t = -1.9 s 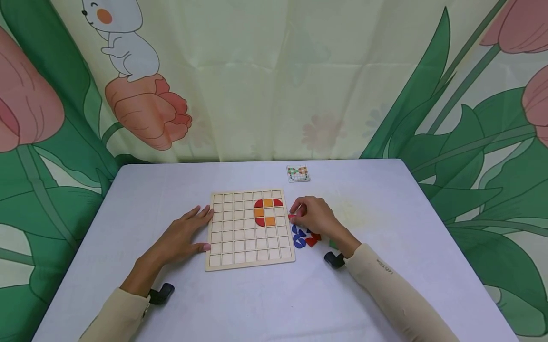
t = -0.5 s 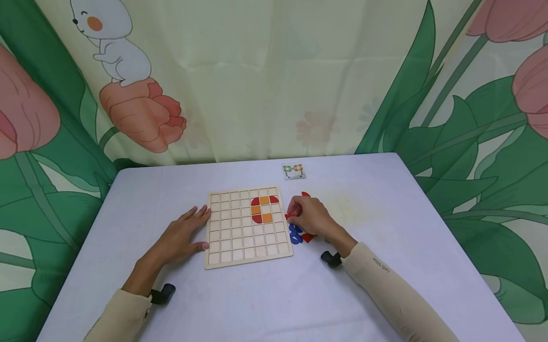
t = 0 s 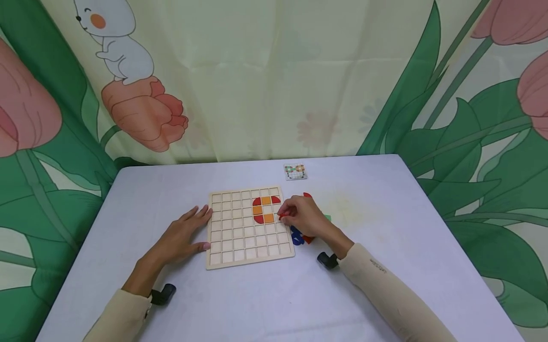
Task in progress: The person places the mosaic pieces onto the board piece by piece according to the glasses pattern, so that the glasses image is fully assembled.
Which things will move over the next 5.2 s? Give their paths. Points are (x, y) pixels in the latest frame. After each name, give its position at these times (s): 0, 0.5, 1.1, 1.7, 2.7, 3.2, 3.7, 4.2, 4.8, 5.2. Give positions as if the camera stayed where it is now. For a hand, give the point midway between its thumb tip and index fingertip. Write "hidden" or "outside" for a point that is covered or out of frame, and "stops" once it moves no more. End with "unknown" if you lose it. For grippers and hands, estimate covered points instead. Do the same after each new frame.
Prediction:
orange square piece: hidden hidden hidden (298, 208) (299, 209) (297, 210) (282, 206) (276, 208) stops
right hand: (283, 219) (279, 216) (281, 213) (300, 204) (298, 211) (295, 213) (283, 207) (278, 206) (278, 207) (286, 208)

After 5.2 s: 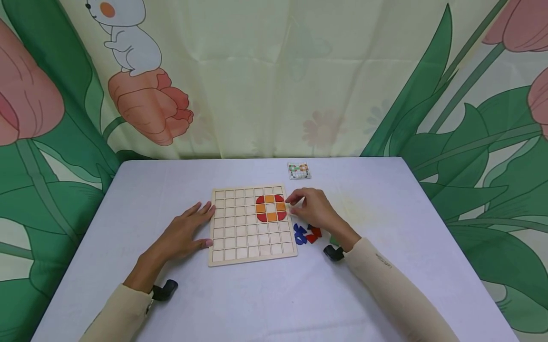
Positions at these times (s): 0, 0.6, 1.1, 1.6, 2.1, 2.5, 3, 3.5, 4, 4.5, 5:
blue semicircle piece: (296, 227) (296, 227) (298, 229) (300, 231) (299, 229) (289, 227) (286, 225) (286, 225) stops
right hand: (290, 208) (298, 228) (301, 230) (302, 233) (301, 231) (291, 229) (288, 224) (289, 225) (287, 229) (297, 222) (310, 233)

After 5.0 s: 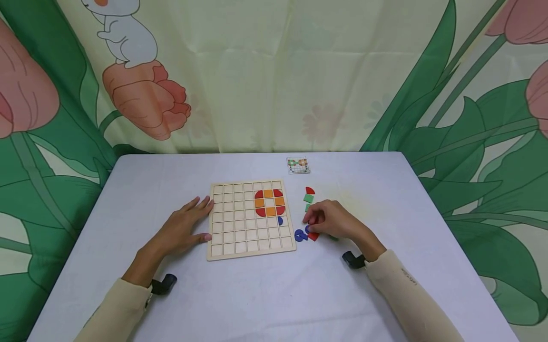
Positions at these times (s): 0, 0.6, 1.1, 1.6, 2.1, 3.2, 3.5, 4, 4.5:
blue semicircle piece: (307, 229) (305, 228) (302, 224) (294, 229) (290, 228) (282, 232) stops
right hand: (308, 228) (309, 230) (305, 227) (298, 231) (294, 230) (286, 232) (287, 232) (296, 224) (305, 230)

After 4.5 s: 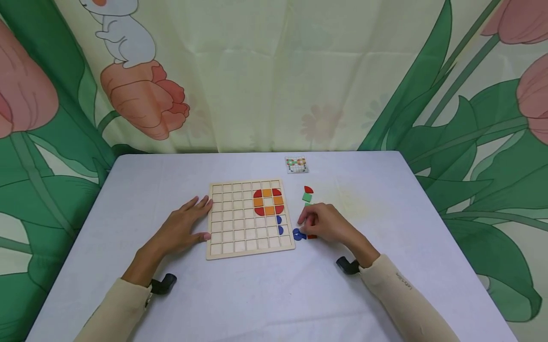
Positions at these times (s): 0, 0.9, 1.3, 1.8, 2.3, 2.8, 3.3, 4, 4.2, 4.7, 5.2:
blue semicircle piece: (296, 231) (296, 232) (296, 229) (294, 225) (290, 231) (288, 238) stops
right hand: (303, 228) (300, 234) (300, 231) (297, 228) (292, 234) (290, 240) (289, 240) (288, 238) (288, 238) (288, 235) (300, 224)

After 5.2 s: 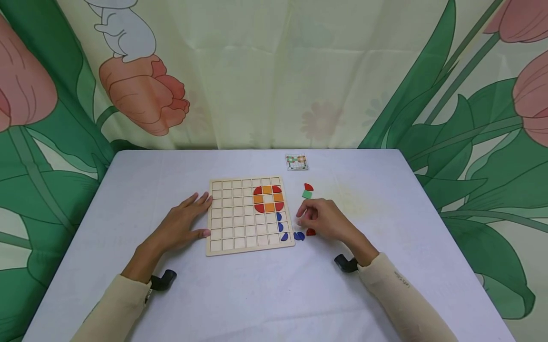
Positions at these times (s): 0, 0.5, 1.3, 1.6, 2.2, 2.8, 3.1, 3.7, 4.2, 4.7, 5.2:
green square piece: (307, 195) (307, 195) (307, 195) (304, 200) (303, 202) (295, 201) (283, 201) (265, 203) (254, 205) (249, 203) (248, 203)
right hand: (300, 222) (309, 209) (309, 198) (304, 202) (303, 203) (297, 202) (286, 202) (268, 204) (257, 204) (252, 201) (249, 200)

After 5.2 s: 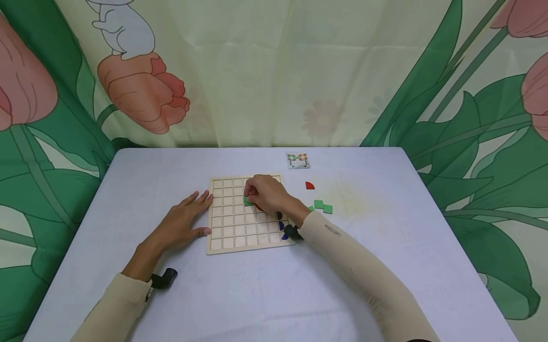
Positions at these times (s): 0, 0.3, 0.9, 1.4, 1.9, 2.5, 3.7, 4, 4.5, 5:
green square piece: (319, 204) (319, 204) (319, 204) (319, 204) (319, 204) (318, 204) (263, 199) (248, 199) (240, 200) (238, 201)
right hand: (249, 199) (250, 196) (256, 198) (284, 199) (312, 202) (320, 205) (267, 198) (252, 199) (244, 199) (245, 201)

